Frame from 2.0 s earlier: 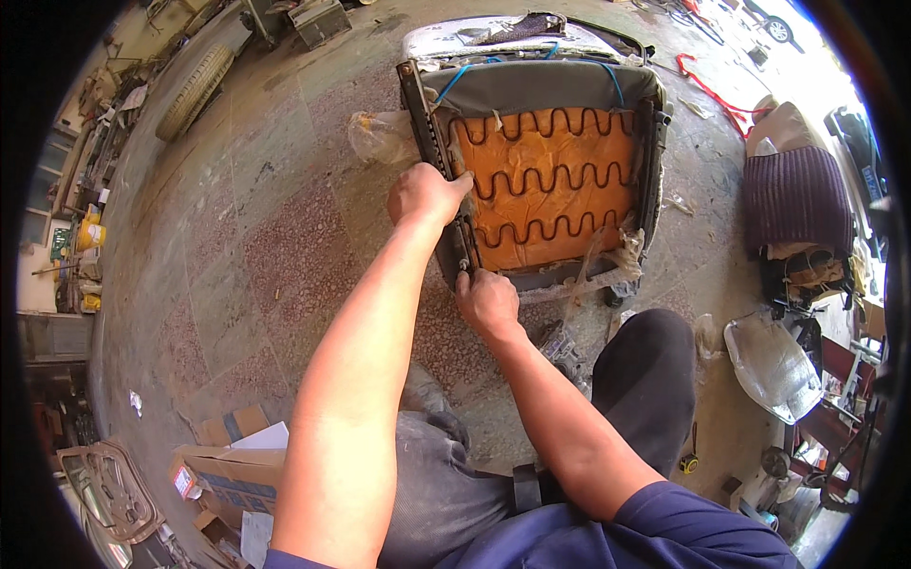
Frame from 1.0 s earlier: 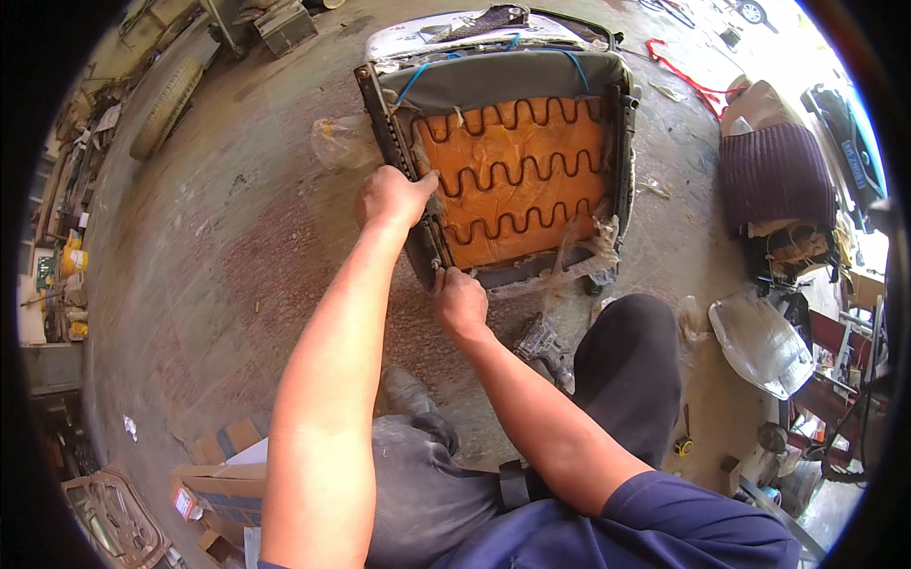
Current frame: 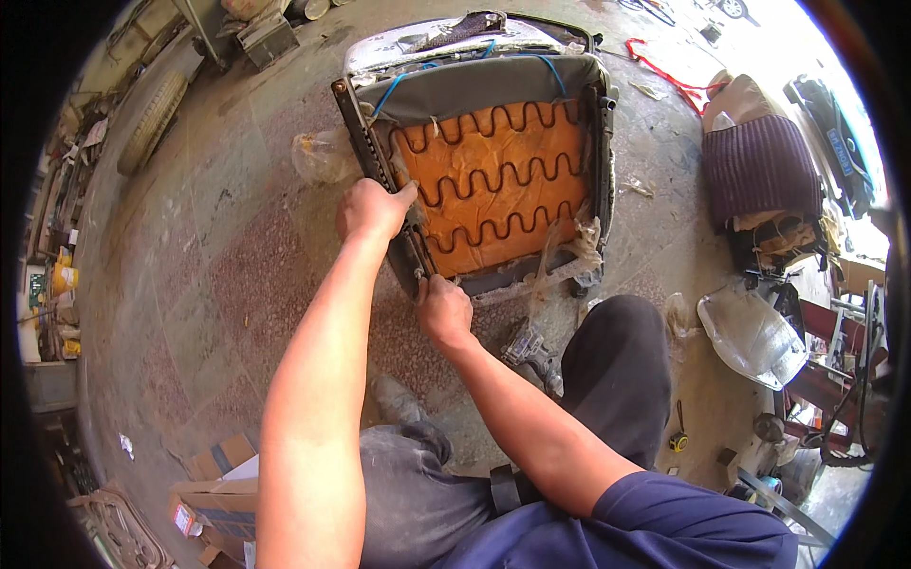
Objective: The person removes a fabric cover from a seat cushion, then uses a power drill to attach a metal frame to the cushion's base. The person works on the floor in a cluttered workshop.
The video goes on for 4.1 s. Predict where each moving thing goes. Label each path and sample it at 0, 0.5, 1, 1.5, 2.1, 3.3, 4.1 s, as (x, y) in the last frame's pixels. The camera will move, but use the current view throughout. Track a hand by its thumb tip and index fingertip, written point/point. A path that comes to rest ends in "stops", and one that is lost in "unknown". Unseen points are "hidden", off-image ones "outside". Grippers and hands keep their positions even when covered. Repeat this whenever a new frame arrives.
right hand: (423, 279)/(432, 292) (422, 283)/(432, 294) (424, 282)/(434, 293) (423, 283)/(432, 294) (424, 279)/(434, 292) (603, 93)/(612, 114) (596, 98)/(614, 115)

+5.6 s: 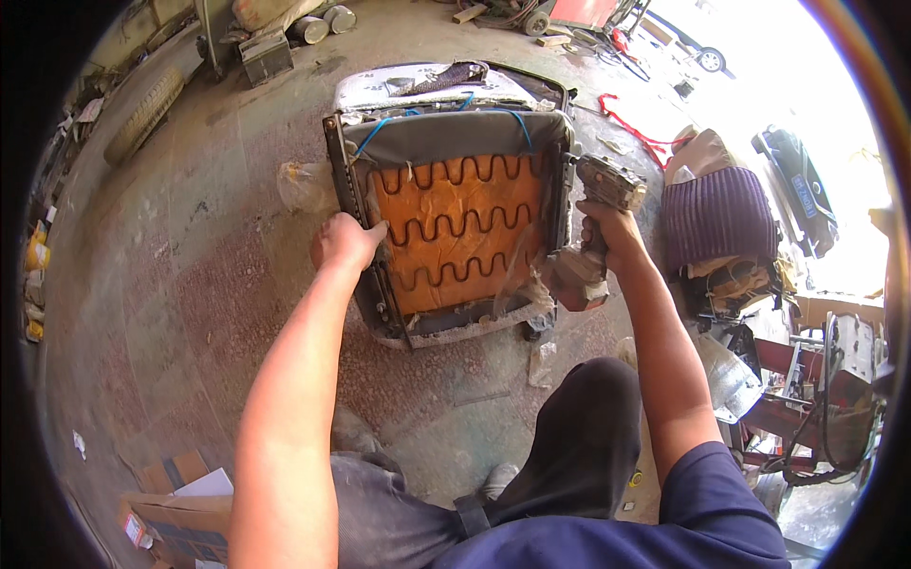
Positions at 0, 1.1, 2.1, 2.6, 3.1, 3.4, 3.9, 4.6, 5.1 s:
cordless power drill: (598, 220) (608, 207) (601, 208) (614, 187) (444, 364) (422, 363) (416, 359) (404, 356) (407, 356)
right hand: (580, 207)/(585, 205) (597, 210)/(601, 197) (591, 208)/(595, 201) (609, 195)/(612, 186) (435, 369)/(439, 346) (425, 373)/(428, 354) (417, 369)/(424, 353) (409, 371)/(421, 356) (408, 368)/(420, 349)

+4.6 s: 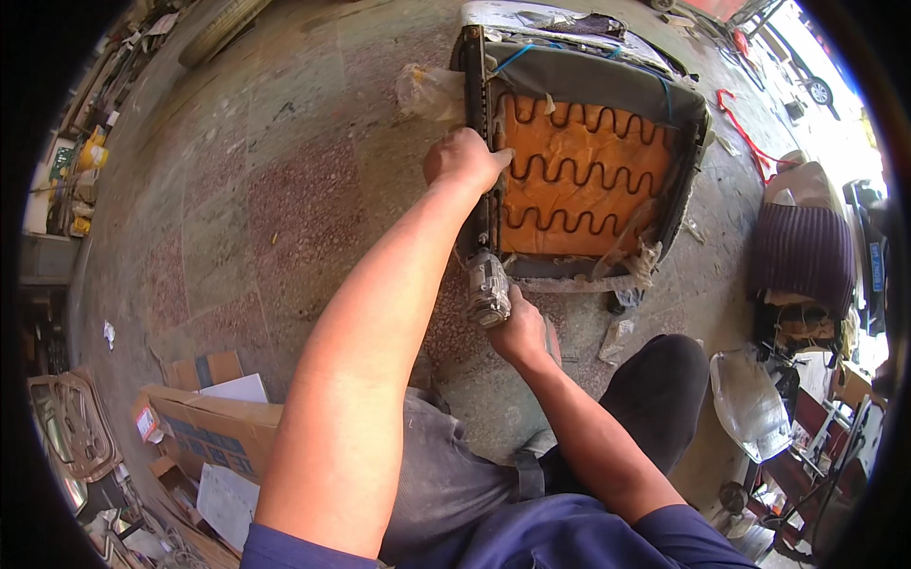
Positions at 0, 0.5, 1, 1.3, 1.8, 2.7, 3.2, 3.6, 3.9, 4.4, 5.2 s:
cordless power drill: (495, 296) (498, 296) (494, 298) (494, 297) (496, 303) (483, 324) (501, 354) (500, 338) (523, 296) (480, 338) (477, 331)
crumpled clear plastic wrap: (430, 92) (430, 92) (430, 92) hidden hidden hidden (442, 170) (424, 120) (409, 123) (432, 125) (432, 125)
left hand: (509, 156)/(469, 152) (509, 159)/(473, 158) (488, 102)/(440, 67) (492, 113)/(456, 67) (490, 108)/(456, 69) (483, 109)/(454, 98) (492, 219)/(450, 207) (446, 169)/(429, 174) (405, 160)/(393, 162) (473, 235)/(438, 226) (461, 239)/(444, 259)
right hand: (490, 312)/(505, 299) (490, 309)/(506, 292) (488, 312)/(502, 294) (489, 316)/(503, 303) (497, 314)/(505, 300) (481, 341)/(491, 325) (486, 355)/(489, 345) (483, 326)/(488, 325) (506, 285)/(507, 286) (469, 343)/(474, 350) (468, 340)/(470, 335)

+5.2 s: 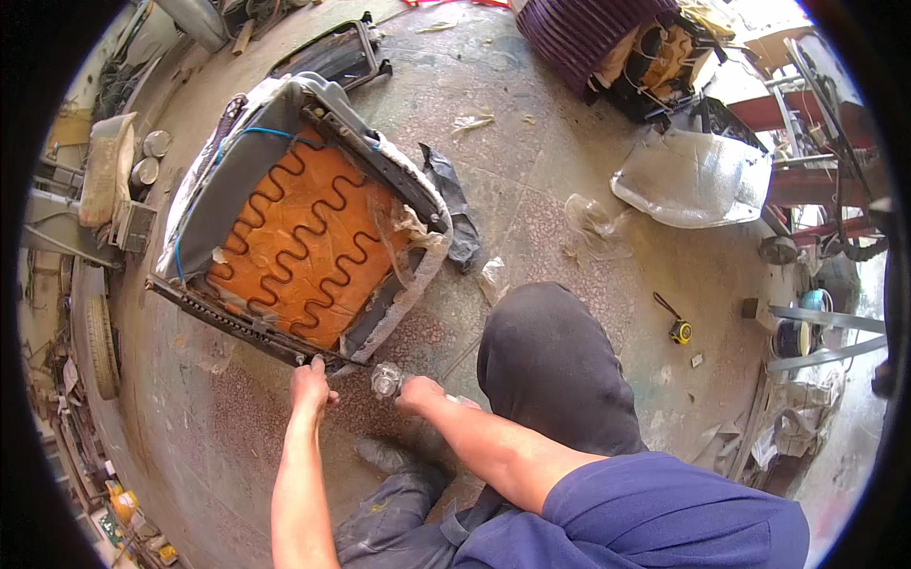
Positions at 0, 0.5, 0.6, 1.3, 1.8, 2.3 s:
cordless power drill: (404, 387) (401, 392) (400, 391) (402, 387) (486, 347) (484, 367)
left hand: (315, 356)/(323, 377) (310, 358)/(317, 380) (310, 359)/(317, 382) (317, 355)/(321, 382) (394, 279)/(400, 303) (228, 178)/(216, 166)
right hand: (401, 402)/(406, 392) (395, 406)/(401, 395) (395, 404)/(400, 393) (393, 396)/(402, 386) (475, 360)/(497, 349) (469, 377)/(499, 370)

